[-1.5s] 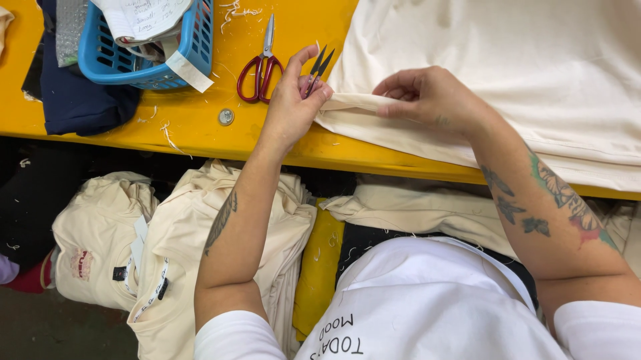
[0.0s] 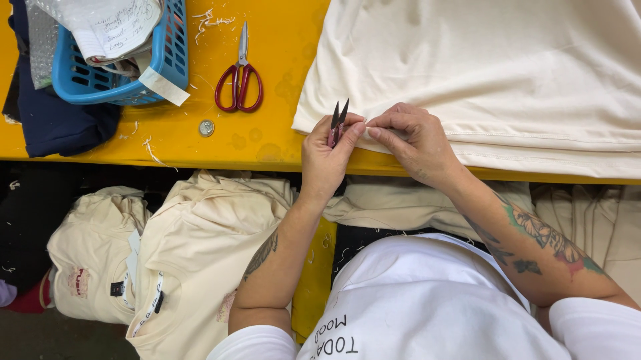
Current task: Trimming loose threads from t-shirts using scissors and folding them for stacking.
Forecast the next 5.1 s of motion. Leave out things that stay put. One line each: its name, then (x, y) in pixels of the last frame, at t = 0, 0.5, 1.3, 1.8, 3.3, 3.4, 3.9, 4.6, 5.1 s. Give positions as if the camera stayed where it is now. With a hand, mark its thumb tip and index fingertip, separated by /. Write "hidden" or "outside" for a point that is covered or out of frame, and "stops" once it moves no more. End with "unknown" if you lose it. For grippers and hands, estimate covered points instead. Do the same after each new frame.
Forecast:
cream t-shirt with black label: (481, 80) (478, 81) (501, 77) (491, 62) (523, 75) (525, 75) (521, 74) (548, 73) (528, 76)
pink thread snips: (337, 127) (349, 141) (309, 108) (303, 101) (365, 127) (366, 127) (304, 104) (275, 106) (275, 106)
red-handled scissors: (240, 70) (240, 70) (240, 70) (240, 70) (240, 70) (240, 70) (240, 70) (349, 136) (340, 148)
left hand: (360, 125)/(358, 120) (360, 137)/(363, 130) (319, 116)/(309, 92) (322, 106)/(310, 72) (368, 138)/(362, 107) (369, 136)/(363, 107) (302, 103)/(287, 84) (347, 159)/(338, 132) (342, 166)/(325, 138)
right hand: (371, 128)/(366, 128) (371, 134)/(371, 132) (402, 13)/(413, 16) (374, 58)/(363, 23) (399, 94)/(394, 95) (399, 95)/(396, 97) (397, 100)/(398, 96) (440, 77)/(433, 75) (379, 88)/(372, 84)

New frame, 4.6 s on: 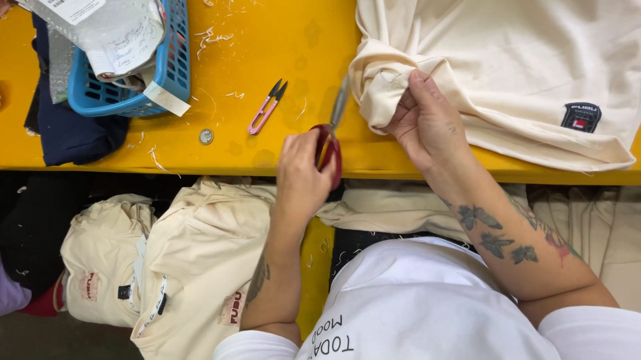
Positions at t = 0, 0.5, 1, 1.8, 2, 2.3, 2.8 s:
cream t-shirt with black label: (506, 68) (489, 72) (486, 72) (505, 65) (508, 67) stops
red-handled scissors: (330, 132) (323, 144) (293, 153) (341, 119) (339, 124) (334, 128) (330, 140)
left hand: (331, 155)/(321, 129) (327, 161)/(309, 135) (327, 149)/(305, 138) (336, 145)/(326, 115) (333, 152)/(323, 120) (332, 157)/(319, 126) (330, 168)/(315, 138)
right hand: (412, 75)/(406, 74) (354, 87)/(351, 84) (314, 84)/(326, 97) (402, 57)/(395, 52) (398, 61)/(390, 56) (376, 81)/(378, 59) (363, 99)/(371, 74)

